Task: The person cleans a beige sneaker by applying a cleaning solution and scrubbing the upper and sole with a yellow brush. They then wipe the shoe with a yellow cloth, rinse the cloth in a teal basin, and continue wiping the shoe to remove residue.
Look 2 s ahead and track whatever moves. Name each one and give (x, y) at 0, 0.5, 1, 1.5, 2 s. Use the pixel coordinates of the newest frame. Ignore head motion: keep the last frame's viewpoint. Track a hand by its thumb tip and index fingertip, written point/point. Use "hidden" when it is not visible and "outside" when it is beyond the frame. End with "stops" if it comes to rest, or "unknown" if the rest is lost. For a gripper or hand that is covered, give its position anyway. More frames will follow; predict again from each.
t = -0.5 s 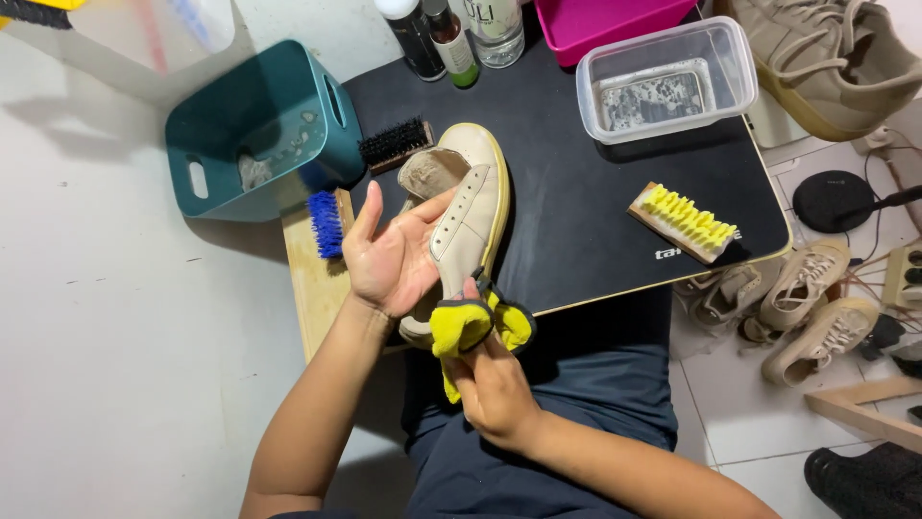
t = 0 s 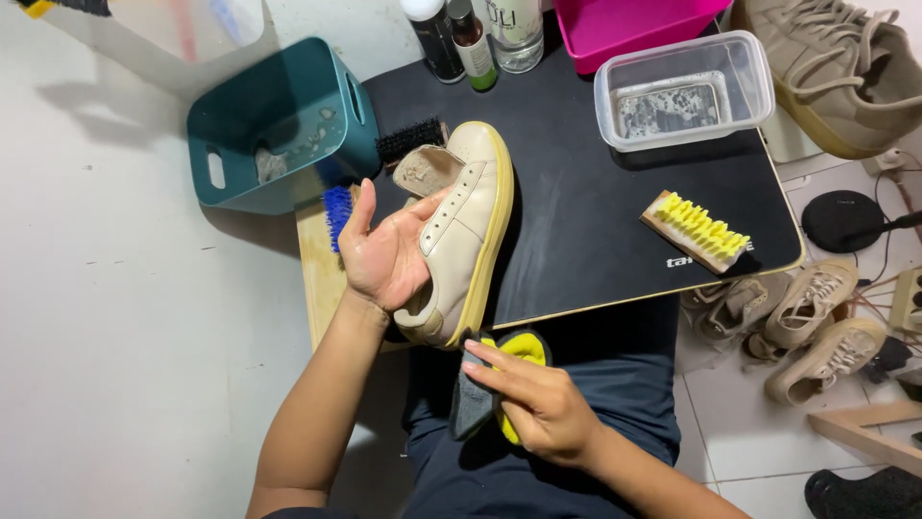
yellow and gray cloth: (498, 378) (535, 366) (489, 331) (402, 383) (387, 409)
left hand: (368, 181)/(467, 187) (421, 198)/(475, 189) (495, 398)/(500, 329) (348, 410)/(377, 347) (243, 413)/(277, 452)
right hand: (506, 385)/(467, 369) (552, 352)/(521, 333) (536, 352)/(474, 307) (420, 396)/(415, 387) (456, 378)/(479, 402)

